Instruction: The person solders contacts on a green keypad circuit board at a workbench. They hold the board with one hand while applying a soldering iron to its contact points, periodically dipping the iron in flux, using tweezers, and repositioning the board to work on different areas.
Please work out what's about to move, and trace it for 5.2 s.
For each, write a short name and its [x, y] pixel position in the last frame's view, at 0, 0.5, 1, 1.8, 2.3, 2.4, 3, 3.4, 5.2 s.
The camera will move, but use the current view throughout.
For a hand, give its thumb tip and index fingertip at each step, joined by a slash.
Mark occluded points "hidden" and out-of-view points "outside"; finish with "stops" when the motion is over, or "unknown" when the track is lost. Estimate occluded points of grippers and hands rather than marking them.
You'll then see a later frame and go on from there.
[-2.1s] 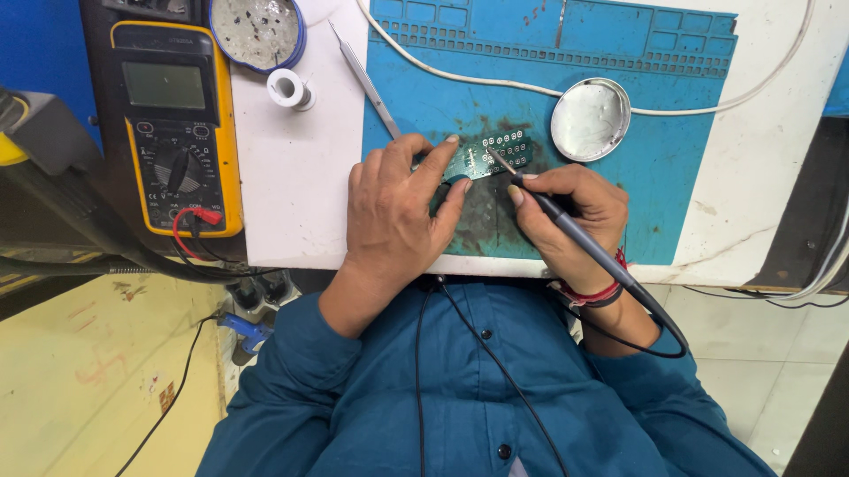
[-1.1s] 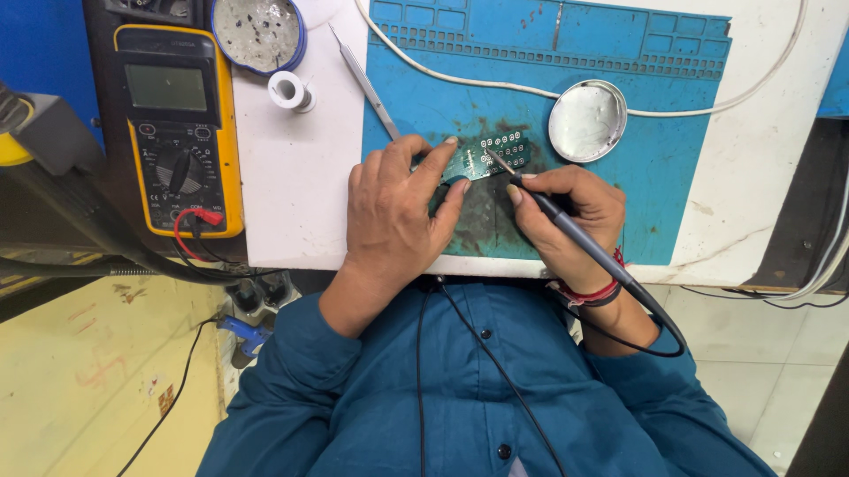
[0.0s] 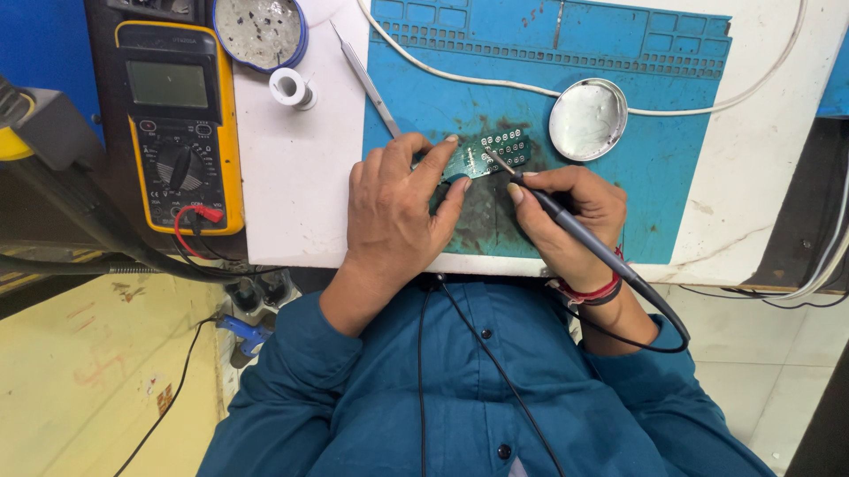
green keypad circuit board: [480, 156] [480, 157] [480, 157] [480, 157] [480, 156] [480, 157] [480, 156] [479, 156] [465, 143]
grey soldering iron: [569, 223] [570, 225] [569, 224] [569, 222] [566, 223] [569, 220] [568, 221] [568, 221] [555, 211]
left hand: [463, 185]/[453, 139] [462, 187]/[451, 139] [462, 186]/[451, 138] [462, 186]/[452, 140] [463, 186]/[453, 139] [463, 186]/[453, 139] [463, 186]/[453, 139] [463, 185]/[452, 138] outside
right hand: [518, 189]/[529, 181] [519, 189]/[530, 180] [517, 190]/[527, 181] [515, 187]/[528, 176] [517, 186]/[527, 174] [518, 183]/[530, 171] [517, 184]/[528, 171] [516, 183]/[526, 170] [516, 163]/[532, 134]

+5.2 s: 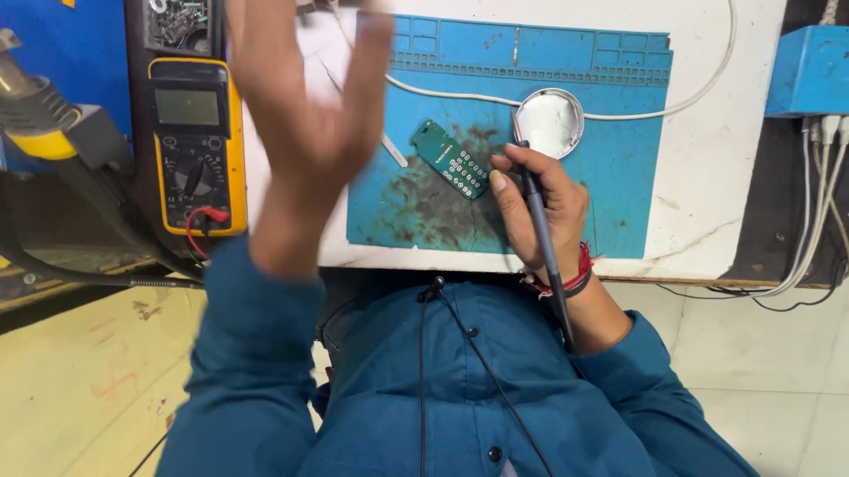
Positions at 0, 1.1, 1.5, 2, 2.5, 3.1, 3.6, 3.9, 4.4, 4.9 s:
grey soldering iron: [537, 219] [509, 208] [509, 212] [567, 232] stops
left hand: [395, 8]/outside [544, 453]/[559, 439] [548, 450]/[568, 438] [457, 200]/[454, 163] [473, 212]/[463, 171] stops
right hand: [498, 176]/[511, 148] [472, 202]/[491, 148] [464, 202]/[488, 155] [521, 198]/[528, 191] [514, 206]/[526, 202] stops

